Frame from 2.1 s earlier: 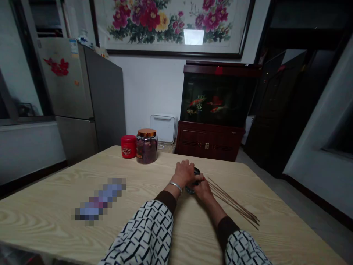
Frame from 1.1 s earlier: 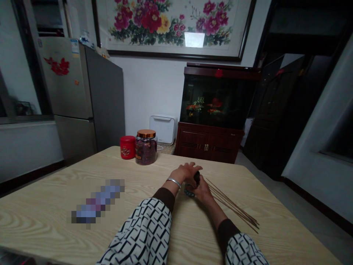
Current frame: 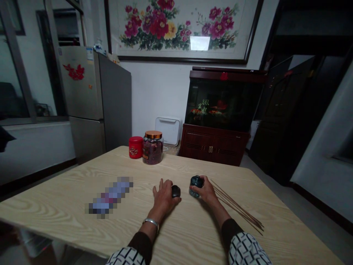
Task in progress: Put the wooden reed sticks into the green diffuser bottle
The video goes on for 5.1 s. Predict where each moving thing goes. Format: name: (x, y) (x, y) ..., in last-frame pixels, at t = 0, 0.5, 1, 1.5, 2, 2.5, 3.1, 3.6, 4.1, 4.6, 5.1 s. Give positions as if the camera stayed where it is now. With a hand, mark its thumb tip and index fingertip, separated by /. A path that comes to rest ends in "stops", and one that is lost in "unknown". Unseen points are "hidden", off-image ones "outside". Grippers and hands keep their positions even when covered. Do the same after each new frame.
green glass diffuser bottle: (196, 185) (200, 194) stops
wooden reed stick: hidden hidden hidden (228, 161) (213, 164) (207, 166) (207, 166) (207, 166) (207, 166) (207, 166) hidden
wooden reed stick: hidden hidden hidden hidden hidden hidden hidden (227, 163) (210, 166) (208, 165) hidden
left hand: (179, 199)/(175, 185) (202, 203)/(197, 185) stops
right hand: (192, 187)/(199, 178) (217, 188)/(216, 185) (235, 200)/(234, 203) (225, 166)/(227, 167) (206, 176)/(209, 177) (237, 199)/(235, 202) (237, 195)/(236, 196) (221, 170)/(223, 169) (204, 182)/(205, 181) (238, 206)/(237, 208) (236, 188)/(234, 186)

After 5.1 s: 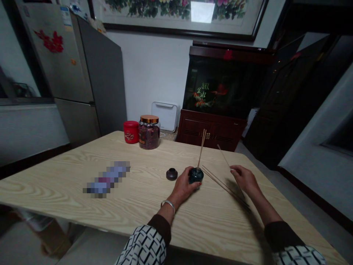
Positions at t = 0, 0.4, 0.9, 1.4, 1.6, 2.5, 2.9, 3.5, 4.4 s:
wooden reed stick: (230, 168) (221, 148) (207, 151) (207, 151) (207, 151) (207, 151) (207, 151) hidden hidden
wooden reed stick: hidden hidden hidden hidden (230, 181) (218, 149) (222, 146) hidden hidden
right hand: (231, 170)/(229, 168) (216, 154)/(216, 152) (216, 169)/(214, 170) (231, 185)/(230, 188) (233, 181)/(232, 183) (209, 158)/(209, 157) (213, 155)/(213, 154) (221, 181)/(220, 182) (219, 156)/(220, 157)

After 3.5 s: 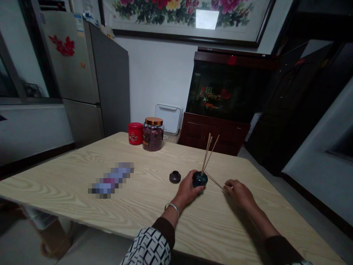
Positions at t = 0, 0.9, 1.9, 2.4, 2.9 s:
wooden reed stick: hidden (229, 193) (228, 193) (232, 174) (227, 150)
right hand: (225, 186)/(224, 187) (225, 160)/(225, 161) (231, 193)/(230, 195) (231, 174)/(231, 172) (220, 157)/(221, 157)

